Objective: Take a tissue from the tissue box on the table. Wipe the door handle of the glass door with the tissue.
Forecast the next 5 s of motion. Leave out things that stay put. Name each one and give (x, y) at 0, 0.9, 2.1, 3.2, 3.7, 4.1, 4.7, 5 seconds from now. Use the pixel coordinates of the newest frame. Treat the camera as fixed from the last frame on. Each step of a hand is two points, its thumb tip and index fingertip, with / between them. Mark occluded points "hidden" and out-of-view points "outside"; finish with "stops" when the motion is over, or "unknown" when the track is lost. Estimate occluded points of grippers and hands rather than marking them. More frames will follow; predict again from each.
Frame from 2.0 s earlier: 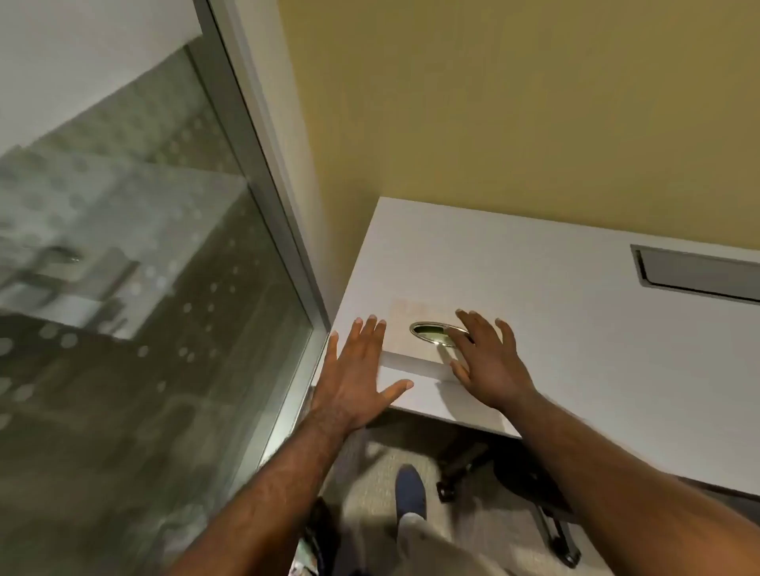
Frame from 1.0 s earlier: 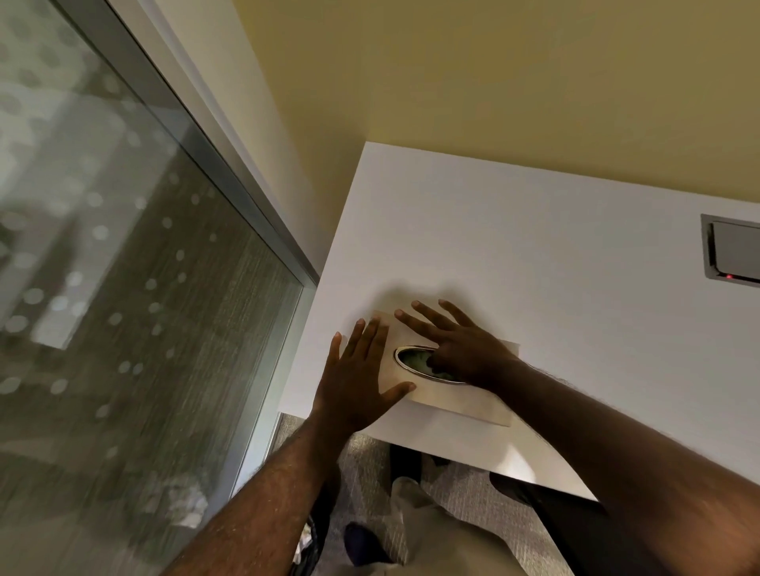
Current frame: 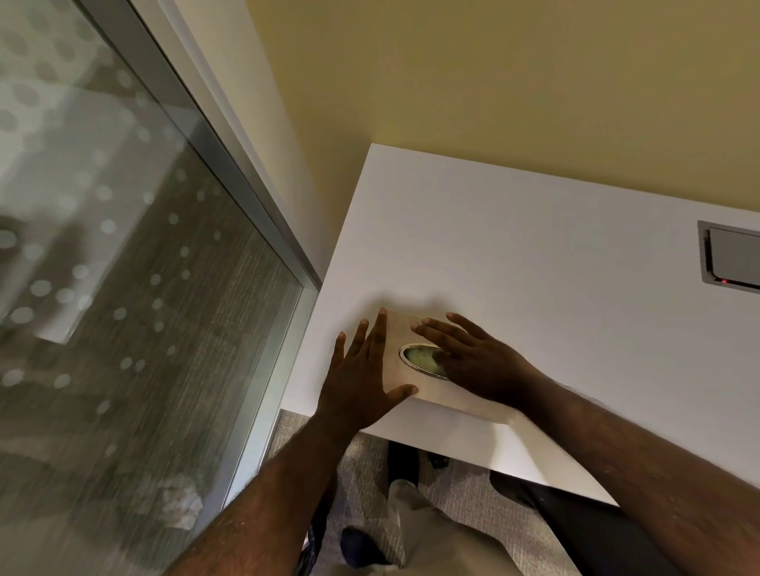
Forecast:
white paper tissue: hidden (423, 359) outside hidden hidden hidden hidden hidden
left hand: (417, 384)/(379, 314) (424, 388)/(386, 316) outside unknown
right hand: (442, 360)/(437, 352) (435, 351)/(417, 321) outside unknown

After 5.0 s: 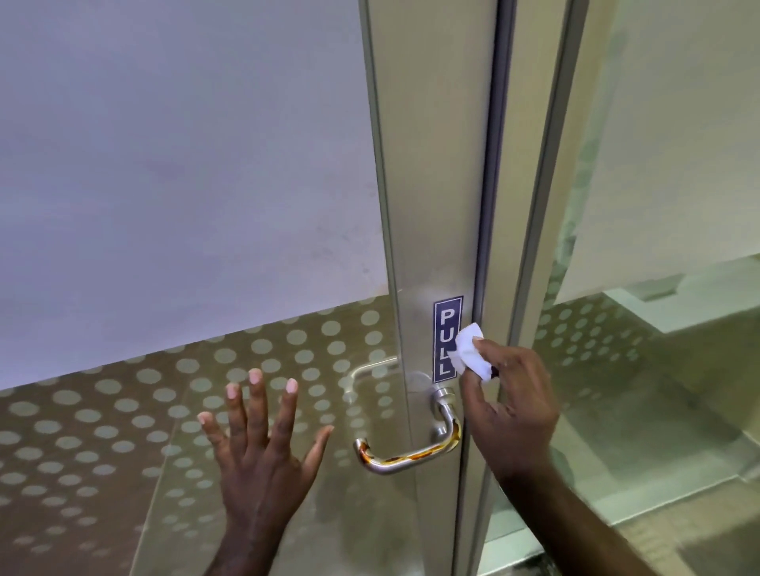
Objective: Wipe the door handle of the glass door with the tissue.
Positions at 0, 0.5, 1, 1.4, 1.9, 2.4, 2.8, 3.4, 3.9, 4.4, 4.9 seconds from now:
white paper tissue: (470, 352) (441, 304) (409, 328) (439, 294) (445, 294) (446, 309) (449, 305) (438, 324) (396, 341) (473, 410) (416, 309)
right hand: (489, 359)/(484, 338) (429, 324)/(442, 298) (419, 338)/(415, 317) (425, 310)/(445, 277) (441, 307)/(471, 273) (412, 336)/(463, 291) (458, 314)/(459, 285) (451, 324)/(440, 308) (411, 347)/(401, 331) (489, 408)/(478, 395) (426, 318)/(429, 301)

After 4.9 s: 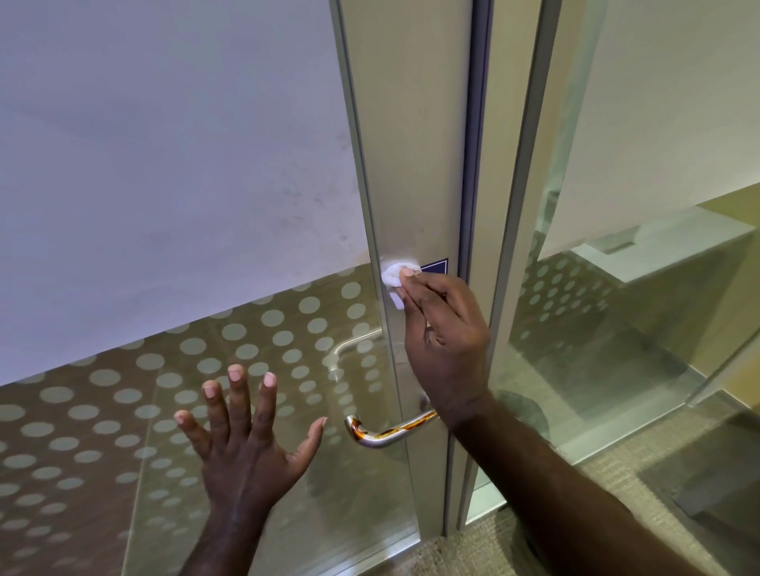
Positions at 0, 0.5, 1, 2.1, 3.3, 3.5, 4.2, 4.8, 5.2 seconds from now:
white paper tissue: (399, 277) (399, 262) (454, 348) (438, 391) (421, 422) (403, 432) (371, 437) (344, 430) (347, 430)
left hand: (319, 412)/(261, 364) (321, 414)/(260, 364) (322, 419)/(262, 363) (323, 424)/(267, 367) (324, 423)/(268, 370) (323, 425)/(266, 372) (322, 428)/(268, 376) (315, 429)/(268, 382) (311, 433)/(269, 387)
right hand: (411, 286)/(412, 267) (414, 275)/(408, 259) (473, 352)/(465, 345) (463, 406)/(436, 383) (446, 431)/(420, 409) (428, 447)/(399, 418) (388, 450)/(375, 417) (362, 440)/(351, 414) (329, 437)/(338, 446)

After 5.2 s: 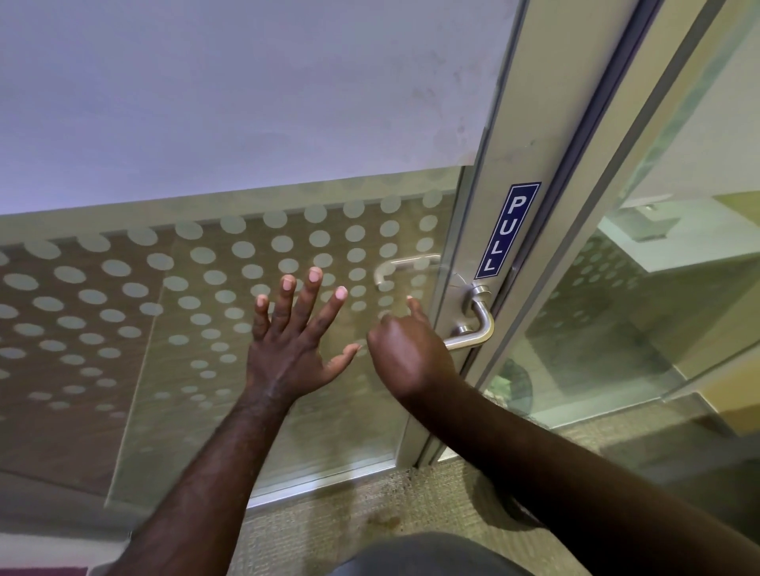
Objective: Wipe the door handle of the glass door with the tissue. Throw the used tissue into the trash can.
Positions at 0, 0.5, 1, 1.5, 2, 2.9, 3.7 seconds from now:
white paper tissue: (394, 336) (398, 336) (477, 339) (541, 358) (605, 402) (636, 442) (610, 459)
left hand: (355, 335)/(334, 278) (356, 342)/(335, 282) (354, 353)/(330, 285) (381, 368)/(341, 288) (615, 441)/(640, 400) (601, 345)/(631, 317) (595, 355)/(613, 325)
right hand: (376, 338)/(380, 350) (405, 364)/(398, 345) (505, 373)/(484, 342) (545, 371)/(541, 356) (617, 415)/(610, 397) (638, 448)/(637, 441) (611, 455)/(612, 458)

